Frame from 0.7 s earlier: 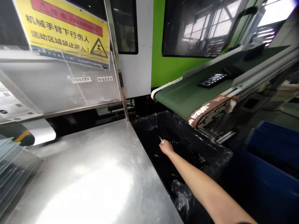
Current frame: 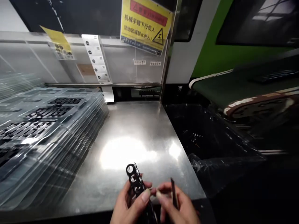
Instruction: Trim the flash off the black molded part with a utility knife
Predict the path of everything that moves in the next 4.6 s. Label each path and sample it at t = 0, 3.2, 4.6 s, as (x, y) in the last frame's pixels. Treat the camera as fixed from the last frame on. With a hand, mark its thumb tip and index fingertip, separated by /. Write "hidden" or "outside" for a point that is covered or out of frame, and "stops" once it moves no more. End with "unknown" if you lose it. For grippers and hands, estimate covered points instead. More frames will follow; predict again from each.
utility knife with cream handle: hidden (153, 199) (150, 213)

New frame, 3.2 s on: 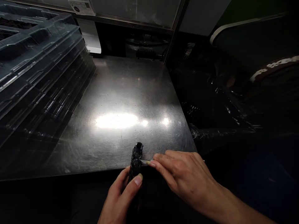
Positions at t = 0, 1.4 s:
utility knife with cream handle: (150, 164) (149, 181)
right hand: (153, 163)/(157, 169) (122, 198)/(136, 190)

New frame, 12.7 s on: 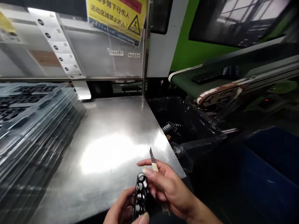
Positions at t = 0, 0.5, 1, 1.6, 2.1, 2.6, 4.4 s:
black molded plastic part: (140, 198) (128, 213) (121, 210) (114, 207) (115, 209) (119, 211) hidden
utility knife with cream handle: (156, 170) (145, 180) (150, 182) (143, 192) (137, 192) (139, 183) (142, 174)
right hand: (145, 166)/(138, 166) (129, 186)/(128, 185) (135, 182)/(131, 181) (127, 195)/(132, 206) (124, 194)/(127, 212) (126, 183)/(132, 202) (141, 171)/(142, 184)

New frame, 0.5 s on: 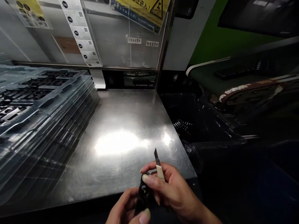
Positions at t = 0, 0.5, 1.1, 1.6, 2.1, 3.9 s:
black molded plastic part: (143, 199) (135, 195) (128, 191) (129, 193) (133, 196) hidden
utility knife with cream handle: (160, 171) (164, 174) (156, 182) (151, 181) (154, 173) (155, 165)
right hand: (145, 174)/(141, 173) (149, 171)/(144, 170) (142, 182)/(144, 193) (140, 180)/(140, 198) (142, 170)/(145, 189) (154, 161)/(154, 175)

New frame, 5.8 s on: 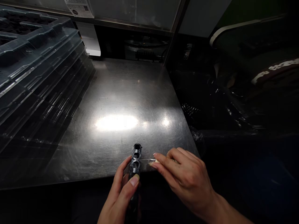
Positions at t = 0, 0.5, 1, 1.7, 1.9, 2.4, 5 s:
black molded plastic part: hidden (135, 173) (135, 173) (135, 173) (135, 173) (135, 173) (149, 187)
utility knife with cream handle: (154, 161) (155, 151) (158, 167) (152, 163) (152, 162) (152, 162) (171, 159)
right hand: (157, 165)/(154, 157) (143, 148)/(145, 161) (156, 158)/(154, 166) (153, 162)/(154, 175) (153, 161)/(158, 175) (153, 164)/(153, 171) (158, 166)/(151, 160)

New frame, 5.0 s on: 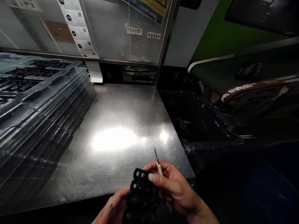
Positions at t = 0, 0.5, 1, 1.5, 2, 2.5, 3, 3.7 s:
black molded plastic part: (142, 196) (138, 197) (128, 195) (121, 185) (116, 185) (123, 182) (126, 183) (120, 201)
utility knife with cream handle: (160, 170) (158, 184) (161, 183) (138, 207) (150, 199) (155, 176) (150, 182) (146, 162)
right hand: (149, 176)/(144, 172) (147, 192)/(137, 181) (146, 187)/(141, 184) outside (122, 207)/(134, 214) (142, 157)/(146, 169) (139, 159)/(137, 172) (144, 161)/(157, 167)

